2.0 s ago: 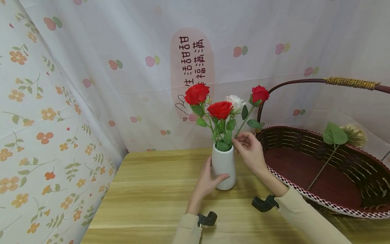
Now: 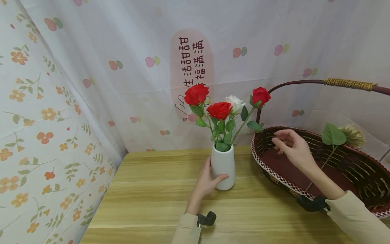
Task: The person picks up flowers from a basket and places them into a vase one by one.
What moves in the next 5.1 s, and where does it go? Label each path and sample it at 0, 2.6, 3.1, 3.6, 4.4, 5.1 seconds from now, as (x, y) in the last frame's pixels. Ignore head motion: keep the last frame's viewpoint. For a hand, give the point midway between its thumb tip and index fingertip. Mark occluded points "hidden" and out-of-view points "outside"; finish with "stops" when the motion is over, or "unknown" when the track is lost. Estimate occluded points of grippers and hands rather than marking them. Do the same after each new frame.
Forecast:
pale yellow sunflower with green leaf: (335, 148) hidden hidden (335, 133) (330, 122) (311, 125)

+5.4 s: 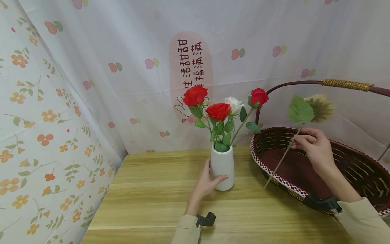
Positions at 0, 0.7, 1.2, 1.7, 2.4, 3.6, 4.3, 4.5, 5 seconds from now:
pale yellow sunflower with green leaf: (300, 129) (280, 132) (277, 129) (290, 116) (300, 99) (265, 112) (257, 117) (252, 119) (249, 122)
right hand: (302, 133) (282, 139) (279, 135) (290, 122) (297, 105) (264, 118) (254, 124) (249, 128) (244, 132)

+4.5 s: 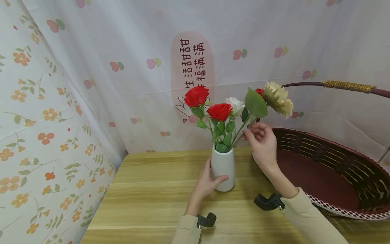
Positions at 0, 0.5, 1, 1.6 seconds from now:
right hand: (250, 129) (246, 133) stops

